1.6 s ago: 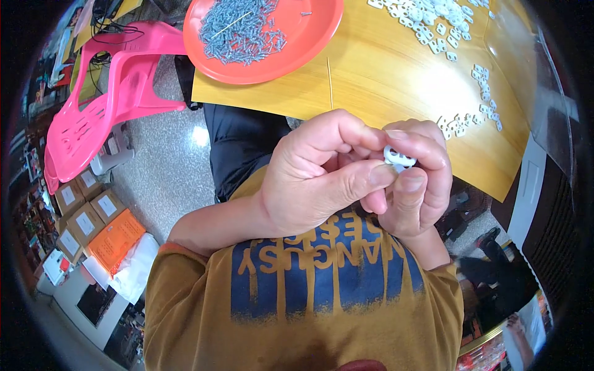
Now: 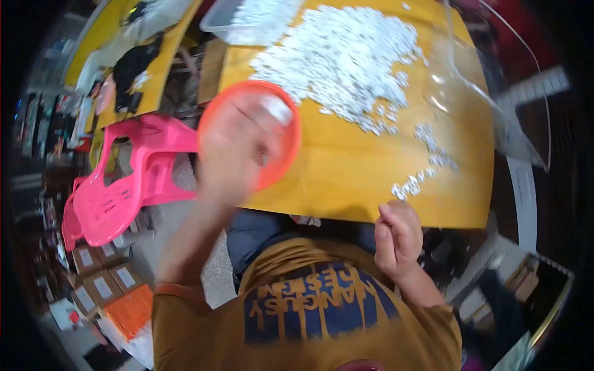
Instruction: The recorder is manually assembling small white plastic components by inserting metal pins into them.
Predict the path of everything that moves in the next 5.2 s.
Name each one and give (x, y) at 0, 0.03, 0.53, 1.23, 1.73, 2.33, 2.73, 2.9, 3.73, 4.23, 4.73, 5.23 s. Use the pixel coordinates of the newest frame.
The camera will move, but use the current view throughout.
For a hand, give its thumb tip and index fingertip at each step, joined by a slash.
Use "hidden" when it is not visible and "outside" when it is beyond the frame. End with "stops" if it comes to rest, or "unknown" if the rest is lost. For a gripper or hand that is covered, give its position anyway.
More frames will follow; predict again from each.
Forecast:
white plastic cord lock assembly: (278, 109) (266, 80) hidden hidden hidden hidden hidden hidden hidden hidden hidden hidden
small white two-hole plastic piece: (396, 190) (396, 190) (396, 190) (368, 194) (345, 198) (338, 213) (336, 205) (336, 207) (302, 216) (283, 210) (238, 158) (238, 162)
small metal spring pin: (280, 132) (280, 132) (280, 132) (280, 132) (280, 132) (280, 132) (280, 132) (280, 132) hidden hidden (254, 156) (245, 161)
left hand: (280, 130)/(286, 123) (259, 94)/(266, 90) (312, 42)/(312, 31) (384, 195)/(393, 187) (343, 202)/(345, 198) (331, 216)/(338, 207) (331, 209)/(338, 200) (329, 211)/(336, 200) (294, 222)/(300, 210) (276, 217)/(280, 205) (234, 166)/(236, 152) (237, 169)/(233, 161)
right hand: (378, 219)/(378, 203) (385, 221)/(387, 206) (446, 214)/(449, 202) (443, 204)/(444, 191) (424, 179)/(422, 164) (354, 120)/(346, 99) (330, 99)/(322, 90) (330, 97)/(320, 88) (288, 125)/(286, 121) (290, 126)/(286, 123) (246, 156)/(247, 154) (239, 158)/(241, 160)

